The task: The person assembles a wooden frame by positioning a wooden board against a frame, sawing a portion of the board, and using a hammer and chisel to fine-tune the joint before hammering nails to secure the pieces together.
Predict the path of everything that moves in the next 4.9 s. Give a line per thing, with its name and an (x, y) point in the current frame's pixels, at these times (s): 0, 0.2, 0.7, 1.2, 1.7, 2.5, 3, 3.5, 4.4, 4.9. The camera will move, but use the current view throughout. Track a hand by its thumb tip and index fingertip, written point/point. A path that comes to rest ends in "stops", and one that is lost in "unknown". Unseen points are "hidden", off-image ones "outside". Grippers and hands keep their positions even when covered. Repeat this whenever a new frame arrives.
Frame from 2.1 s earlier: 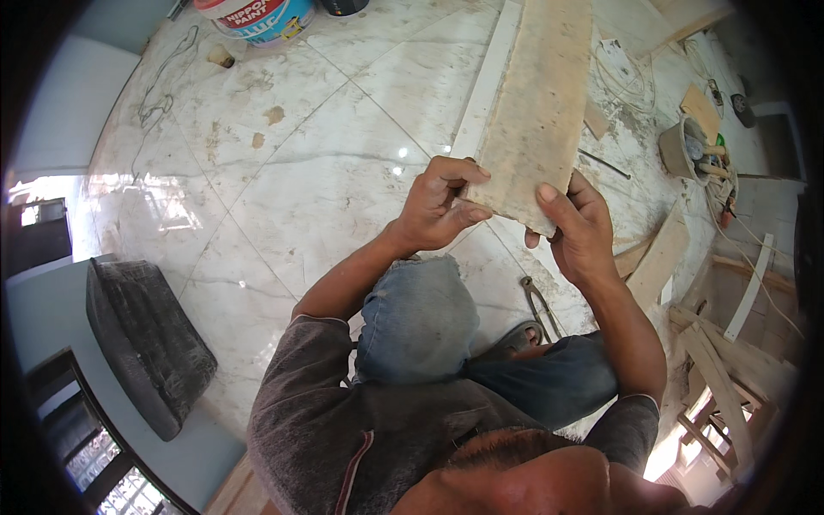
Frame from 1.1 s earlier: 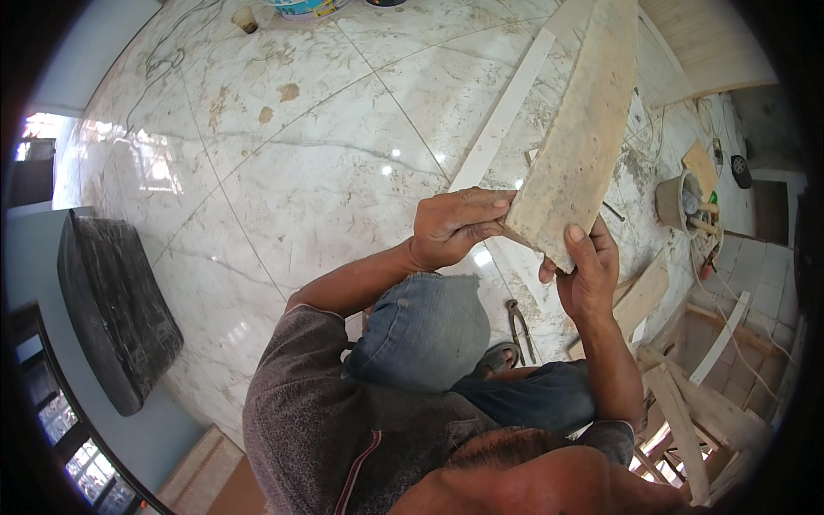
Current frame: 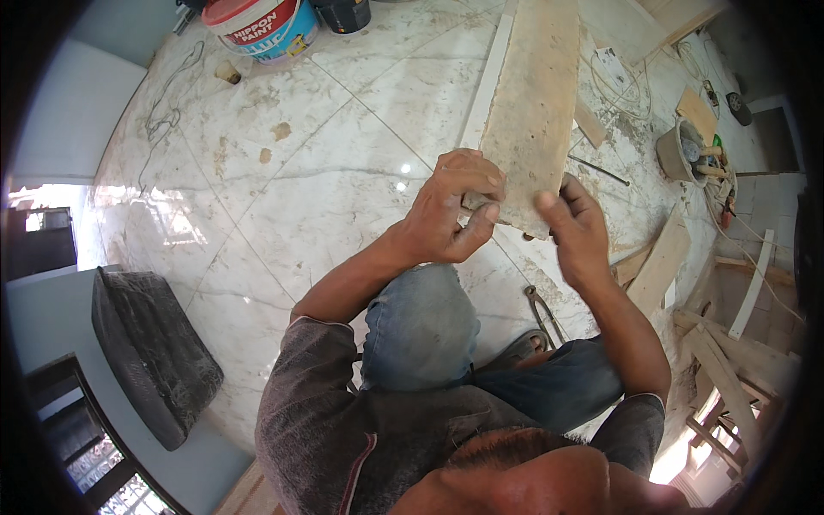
wooden frame with curved top: (534, 97) (537, 93) (534, 89) (496, 143) (569, 102) (555, 106) (546, 67) (538, 61) (534, 66) (544, 55)
hatchet with wooden handle: hidden hidden hidden hidden (607, 357) (691, 323) (577, 224) (586, 207) (671, 209) (573, 216)
metal nail: hidden hidden (496, 189) hidden hidden hidden hidden (493, 173) (499, 180) (497, 180)
left hand: (492, 205)/(495, 183) (476, 203)/(483, 184) (474, 204)/(486, 191) (455, 191)/(451, 182) (412, 186)/(415, 182) (474, 205)/(469, 198) (486, 204)/(483, 194) (485, 201)/(482, 190) (486, 203)/(489, 195) (490, 204)/(493, 194)
right hand: (553, 188)/(542, 174) (607, 200)/(597, 176) (507, 205)/(504, 186) (609, 189)/(597, 169) (576, 353)/(587, 354) (667, 317)/(689, 318) (599, 285)/(609, 223) (606, 269)/(616, 206) (626, 282)/(649, 210) (602, 275)/(618, 212)

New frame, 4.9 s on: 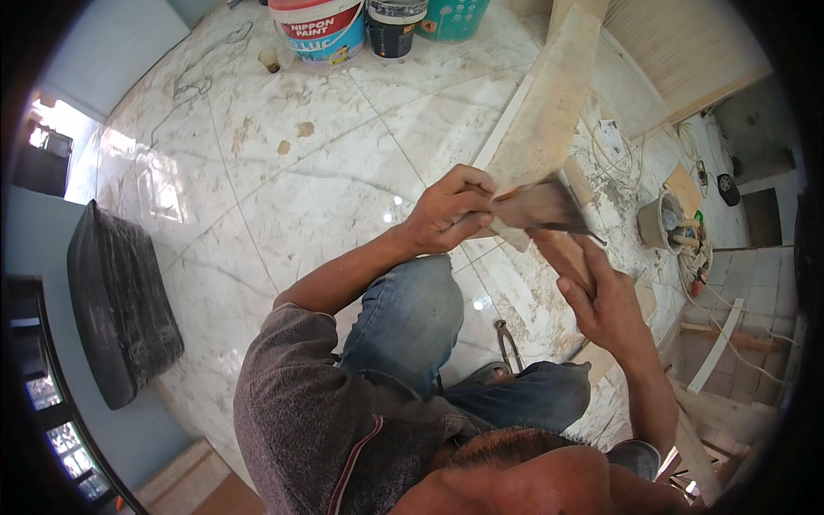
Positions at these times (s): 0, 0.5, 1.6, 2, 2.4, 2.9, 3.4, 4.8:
wooden frame with curved top: (548, 111) (542, 115) (540, 132) (547, 121) (543, 127) (527, 130) (519, 139) (526, 139)
hatchet with wooden handle: (551, 237) (581, 226) (550, 233) (555, 234) (561, 236) (563, 165) (569, 169) (577, 177)
metal nail: (491, 206) (490, 205) (503, 223) (505, 221) (506, 225) (498, 213) (506, 214) (516, 225)
left hand: (485, 221)/(488, 213) (481, 221)/(485, 213) (456, 146)/(470, 144) (535, 155)/(541, 156) (533, 168)/(540, 148) (517, 146)/(516, 139) (479, 231)/(475, 200) (480, 235)/(481, 207)
right hand: (571, 286)/(588, 239) (589, 285)/(602, 235) (559, 279)/(574, 243) (559, 279)/(571, 245) (563, 281)/(577, 247) (530, 201)/(554, 183) (528, 196)/(557, 179) (535, 202)/(566, 186)

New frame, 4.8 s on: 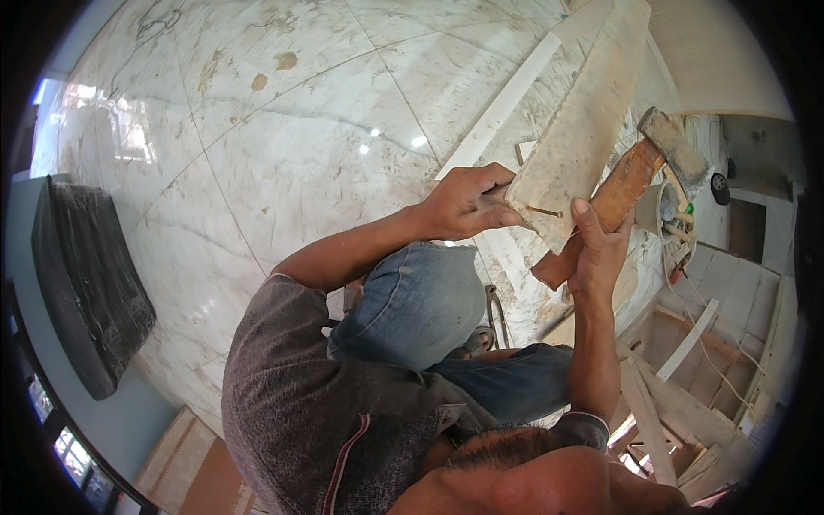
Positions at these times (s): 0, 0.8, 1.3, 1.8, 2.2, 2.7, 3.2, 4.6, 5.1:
wooden frame with curved top: (585, 126) (589, 122) (584, 120) (598, 121) (596, 119) (607, 127) (605, 119) (605, 125) (600, 121)
hatchet with wooden handle: (626, 180) (622, 178) (623, 265) (721, 313) (736, 332) (715, 314) (591, 247) (734, 353) (570, 249)
metal nail: (545, 211) (529, 206) (524, 192) (538, 200) (531, 196) (533, 201) (522, 196) (520, 200) (508, 197)
left hand: (512, 224)/(511, 185) (552, 157)/(548, 144) (546, 151)/(542, 144) (556, 157)/(541, 154) (549, 153)/(542, 146) (553, 159)/(550, 156) (553, 157)/(551, 155) (552, 157)/(547, 157) (544, 154)/(535, 155)
right hand: (579, 199)/(606, 181) (585, 210)/(605, 196) (606, 305)/(635, 265) (655, 329)/(673, 282) (656, 324)/(670, 282) (641, 314)/(660, 274) (605, 296)/(616, 275) (646, 336)/(657, 303) (591, 299)/(609, 274)

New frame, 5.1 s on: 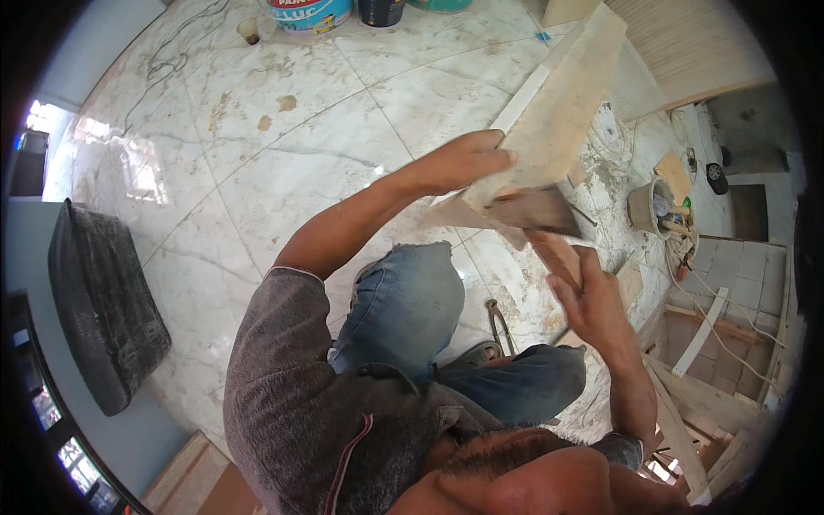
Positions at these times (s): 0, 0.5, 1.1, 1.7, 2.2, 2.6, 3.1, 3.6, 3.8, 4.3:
wooden frame with curved top: (559, 121) (529, 139) (521, 120) (518, 86) (559, 77) (487, 111) (517, 88) (528, 87) (489, 105) (514, 97)
hatchet with wooden handle: (547, 242) (650, 279) (611, 280) (606, 226) (512, 154) (529, 113) (619, 80) (628, 100) (525, 92) (579, 93)
metal nail: (489, 206) (472, 184) (433, 143) (416, 112) (447, 133) (440, 110) (440, 112) (454, 112) (442, 114) (452, 115)
left hand: (513, 159)/(509, 164) (507, 131)/(505, 137) (479, 105)/(477, 101) (417, 126)/(403, 90) (465, 159)/(429, 120) (460, 142)/(427, 111) (458, 143)/(424, 111) (466, 144)/(433, 110) (456, 143)/(425, 110) (462, 146)/(432, 110)
right hand: (574, 287)/(589, 262) (621, 307)/(632, 282) (591, 305)/(596, 297) (593, 263)/(597, 243) (533, 205)/(544, 175) (562, 173)/(576, 137) (581, 168)/(591, 130) (567, 164)/(569, 141) (556, 152)/(566, 126) (553, 157)/(562, 131)

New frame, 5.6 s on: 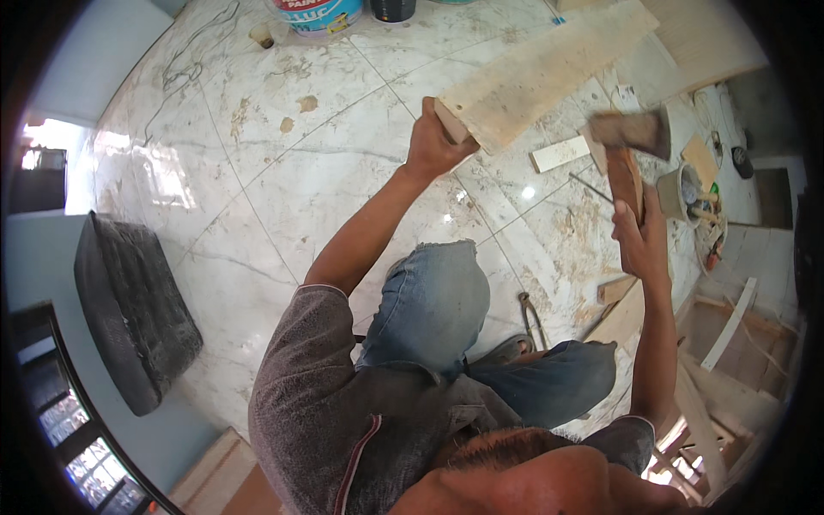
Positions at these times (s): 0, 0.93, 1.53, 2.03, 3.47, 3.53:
wooden frame with curved top: (547, 71) (426, 28) (422, 134) (432, 146) (440, 118) (438, 118)
hatchet with wooden handle: (623, 167) (569, 278) (562, 284) stops
left hand: (478, 138)/(444, 105) (341, 76)/(337, 79) (422, 208)/(430, 213) (437, 225)/(443, 235) (372, 202)/(372, 184) (370, 205)/(368, 193)
right hand: (615, 205)/(621, 186) (561, 285)/(566, 285) (527, 456)/(537, 425) (633, 312)/(644, 263) (530, 282)/(548, 258) (530, 280)/(545, 257)

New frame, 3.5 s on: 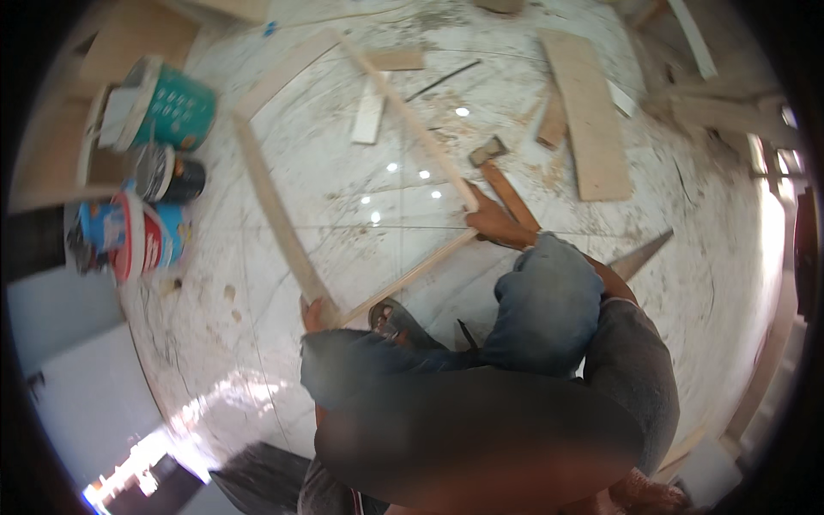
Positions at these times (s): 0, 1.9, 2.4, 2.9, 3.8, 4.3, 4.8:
wooden frame with curved top: (276, 216) hidden (81, 218) (87, 224) (132, 232) (129, 240) (118, 232)

